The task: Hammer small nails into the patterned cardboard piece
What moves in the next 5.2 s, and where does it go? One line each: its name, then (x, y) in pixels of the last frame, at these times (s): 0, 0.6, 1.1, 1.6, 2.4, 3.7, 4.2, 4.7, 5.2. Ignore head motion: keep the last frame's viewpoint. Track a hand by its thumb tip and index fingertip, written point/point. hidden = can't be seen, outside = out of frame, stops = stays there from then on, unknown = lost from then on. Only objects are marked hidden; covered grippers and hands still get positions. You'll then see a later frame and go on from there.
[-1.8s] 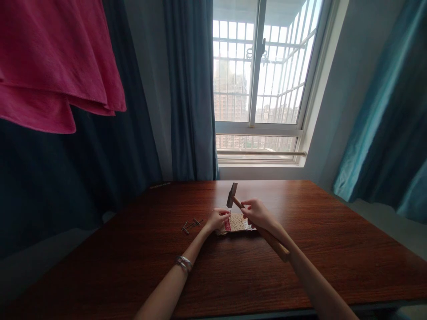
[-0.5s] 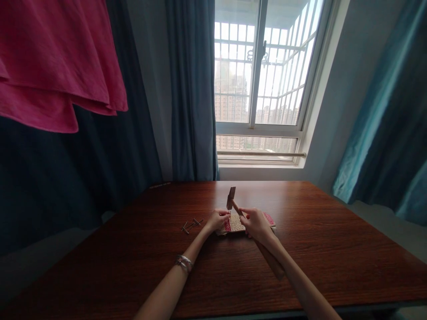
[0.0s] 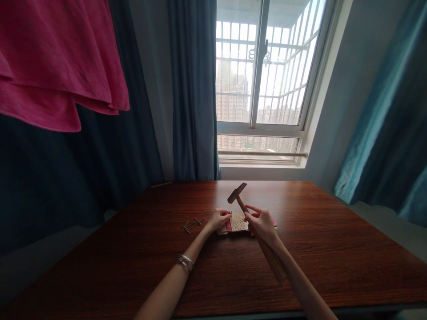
wooden-handled hammer: (256, 228) (284, 232) (290, 233) (292, 235) (291, 238) (294, 236) stops
small metal nail: (187, 230) (187, 230) (187, 230) (187, 230) (187, 230) (187, 230) (187, 229) (192, 222) (232, 234)
left hand: (232, 215)/(232, 215) (221, 210)/(225, 207) (229, 237)/(230, 213) (229, 236)/(230, 213) (229, 237)/(229, 213) (185, 227)/(183, 229) (184, 228)/(183, 233) (193, 224)/(190, 228) (231, 235)/(231, 237)
right hand: (246, 214)/(245, 204) (273, 216)/(275, 211) (285, 221)/(286, 219) (285, 223)/(286, 222) (283, 225)/(286, 229) (287, 255)/(281, 250) (290, 278)/(282, 275) (281, 268)/(274, 266) (247, 237)/(243, 236)

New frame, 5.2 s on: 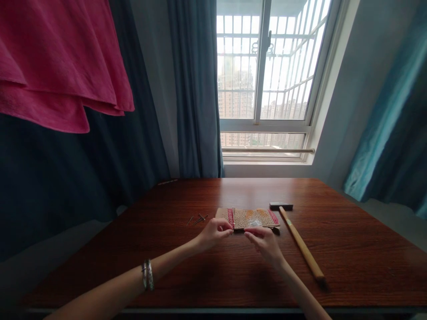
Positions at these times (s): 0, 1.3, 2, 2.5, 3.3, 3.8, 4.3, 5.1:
wooden-handled hammer: (297, 236) (297, 236) (297, 236) (297, 236) (297, 236) (295, 234) (285, 231) (256, 222)
small metal nail: (233, 230) (238, 206) (236, 211) stops
left hand: (233, 231)/(233, 233) (228, 217)/(230, 210) (233, 215)/(234, 214) stops
right hand: (248, 234)/(244, 232) (240, 205)/(238, 205) (239, 208)/(236, 209) (238, 209)/(236, 210) (261, 204)/(258, 200) (289, 228)/(291, 225) unknown

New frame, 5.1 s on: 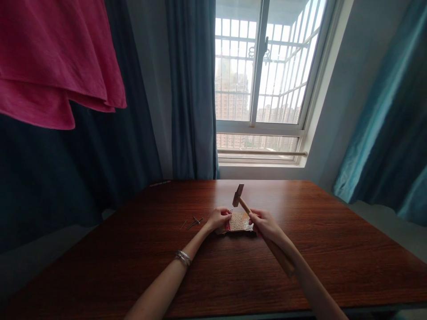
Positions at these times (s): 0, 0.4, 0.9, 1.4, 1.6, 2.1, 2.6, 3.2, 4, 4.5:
right hand: (249, 213)/(245, 216) (248, 213)/(246, 207) (247, 213)/(243, 206) stops

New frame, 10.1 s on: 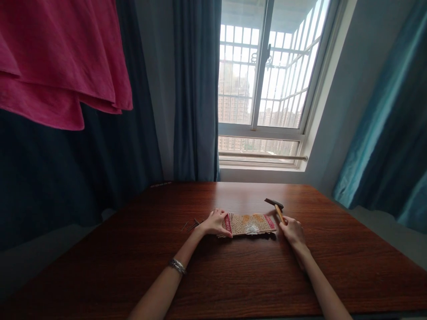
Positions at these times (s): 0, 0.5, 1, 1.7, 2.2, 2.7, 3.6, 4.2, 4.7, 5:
small metal nail: (185, 225) (185, 225) (185, 225) (185, 224) (187, 224) (221, 219) (240, 209) (234, 214) stops
left hand: (230, 239)/(231, 216) (230, 238)/(231, 215) (227, 234)/(228, 211) (187, 225)/(185, 225) (184, 227)/(186, 226) (221, 222)/(221, 225) (227, 220)/(227, 213) (233, 223)/(235, 213) stops
right hand: (283, 223)/(281, 218) (282, 227)/(280, 222) (282, 228)/(282, 221) (283, 229)/(282, 222) (283, 228)/(283, 221) (246, 234)/(242, 234) (240, 213)/(238, 215) (236, 214)/(233, 215) stops

